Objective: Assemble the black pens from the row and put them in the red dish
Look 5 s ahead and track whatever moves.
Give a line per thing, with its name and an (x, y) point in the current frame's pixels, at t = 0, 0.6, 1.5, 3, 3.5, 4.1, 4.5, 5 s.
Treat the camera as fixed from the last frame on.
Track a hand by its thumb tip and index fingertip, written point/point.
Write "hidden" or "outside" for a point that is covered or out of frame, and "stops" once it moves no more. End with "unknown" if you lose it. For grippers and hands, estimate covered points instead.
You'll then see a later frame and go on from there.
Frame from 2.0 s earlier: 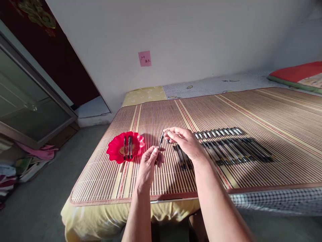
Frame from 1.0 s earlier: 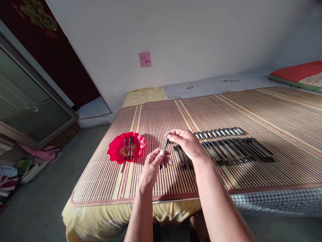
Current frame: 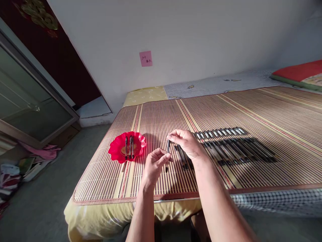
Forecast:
black pen: (168, 155) (166, 153) (155, 148) (164, 148) (163, 149) (124, 143) (126, 144) (126, 147)
clear and black pen cap: hidden hidden (166, 145) (170, 131) (165, 138) (123, 135) (128, 137) (127, 141)
left hand: (172, 153)/(168, 158) (172, 155)/(169, 157) (158, 148)/(157, 151) (165, 154)/(165, 155) (165, 154)/(165, 154) (127, 148)/(126, 150) (128, 148)/(127, 150) (125, 149)/(125, 150)
right hand: (166, 136)/(168, 139) (167, 133)/(167, 137) (165, 147)/(165, 149) (172, 128)/(170, 125) (165, 135)/(165, 134) (163, 138)/(164, 140) (165, 137)/(167, 139) (167, 134)/(168, 137)

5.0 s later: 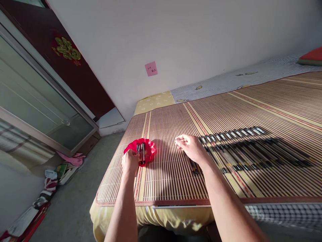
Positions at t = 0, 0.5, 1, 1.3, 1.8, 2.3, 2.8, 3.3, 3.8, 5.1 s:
black pen: (191, 161) (191, 161) (191, 161) (187, 157) (166, 159) (169, 160) (167, 157) (170, 155) (170, 156) (173, 156)
thin pen refill: hidden hidden hidden hidden hidden (172, 149) (176, 147) (182, 138) (183, 136) (188, 135)
left hand: (138, 155)/(137, 156) (182, 161)/(181, 158) (186, 158)/(181, 147) (183, 161)/(178, 148) (164, 161)/(163, 155) (173, 156)/(168, 151) (171, 151)/(169, 150) (175, 152)/(175, 151) stops
right hand: (174, 139)/(176, 142) (220, 114)/(213, 119) (229, 113)/(221, 119) (229, 113)/(221, 118) (198, 123)/(194, 127) (169, 142)/(171, 146) (173, 137)/(174, 140) (194, 122)/(192, 124) (189, 124)/(185, 124) (196, 121)/(194, 123)

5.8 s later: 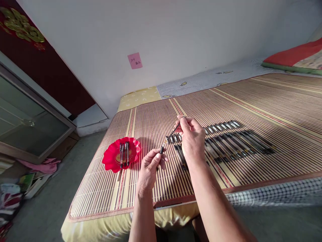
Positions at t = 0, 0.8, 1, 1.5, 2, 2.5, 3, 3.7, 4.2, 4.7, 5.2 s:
black pen: (159, 157) (157, 159) (156, 159) (156, 158) (158, 155) (160, 155) (160, 154) (161, 156) (161, 156) (162, 154) (149, 151)
thin pen refill: (173, 132) (159, 139) (157, 144) hidden hidden hidden hidden hidden hidden hidden hidden
left hand: (161, 153)/(164, 151) (159, 151)/(160, 152) (157, 151)/(160, 153) (157, 152)/(164, 156) (159, 154)/(164, 157) (161, 154)/(166, 157) (161, 154)/(165, 157) (161, 155)/(166, 158) (164, 155)/(165, 159) (167, 152)/(164, 157) (151, 150)/(149, 152)
right hand: (181, 117)/(178, 120) (162, 127)/(157, 134) (164, 125)/(157, 131) (154, 142)/(154, 144) (158, 136)/(157, 137) (160, 134)/(161, 135) (162, 131)/(159, 134) (160, 136)/(161, 138) (159, 136)/(161, 139) (160, 131)/(163, 137) (167, 146)/(165, 151)

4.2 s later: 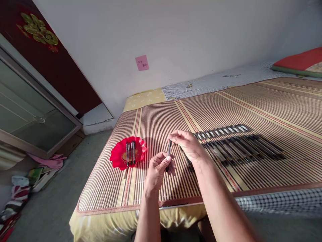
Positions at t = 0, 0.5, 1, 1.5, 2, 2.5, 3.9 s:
black pen: (169, 155) (170, 153) (156, 150) (156, 150) (159, 150) (159, 150) (129, 150)
clear and black pen cap: hidden hidden (172, 143) (167, 148) (173, 128) (164, 139) (130, 142)
left hand: (172, 155)/(172, 159) (175, 152)/(171, 157) (158, 149)/(156, 152) (157, 149)/(159, 151) (160, 150)/(160, 153) (162, 151)/(161, 153) (132, 153)/(131, 153)
right hand: (167, 136)/(168, 139) (168, 131)/(170, 138) (173, 146)/(171, 152) (166, 148)/(165, 152) (173, 128)/(174, 124) (164, 133)/(164, 133) (164, 139)/(165, 140)

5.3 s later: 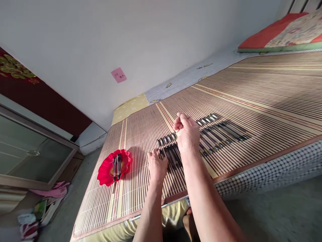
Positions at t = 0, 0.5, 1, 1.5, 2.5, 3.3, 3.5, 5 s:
black pen: (165, 159) (146, 163) (142, 166) (138, 163) (140, 163) (139, 165) (138, 165) (139, 167)
thin pen refill: hidden hidden (145, 154) (144, 148) (147, 139) (138, 149) hidden hidden
left hand: (163, 159)/(159, 150) (147, 167)/(147, 163) (144, 160)/(141, 159) (140, 161)/(143, 157) (141, 162)/(145, 157) (139, 161)/(145, 160) (138, 161)/(145, 161) (140, 162)/(146, 163)
right hand: (181, 113)/(178, 115) (166, 121)/(165, 124) (138, 144)/(145, 148) (143, 134)/(147, 137) (151, 125)/(151, 128) (139, 137)/(137, 141) (137, 144)/(133, 148) (132, 149)/(135, 154)

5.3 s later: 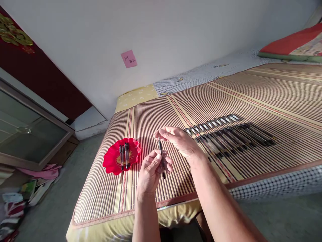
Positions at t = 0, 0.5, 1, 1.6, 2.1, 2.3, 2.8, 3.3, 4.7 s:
black pen: (162, 159) (160, 158) (148, 155) (151, 153) (152, 153) (153, 153) (152, 153) (158, 149) (124, 154)
clear and black pen cap: (172, 137) (172, 137) (172, 137) (165, 144) (164, 128) (162, 128) (153, 142) (159, 138) (124, 147)
left hand: (162, 154)/(165, 155) (164, 153)/(160, 155) (151, 149)/(150, 152) (153, 150)/(152, 153) (154, 150)/(154, 154) (155, 150)/(156, 153) (155, 151)/(153, 155) (159, 153)/(161, 156) (131, 153)/(131, 153)
right hand: (157, 132)/(156, 138) (154, 140)/(157, 143) (172, 129)/(166, 130) (166, 145)/(164, 146) (164, 127)/(164, 122) (163, 127)/(162, 122) (154, 138)/(151, 137) (158, 135)/(156, 134) (188, 109)/(183, 114)

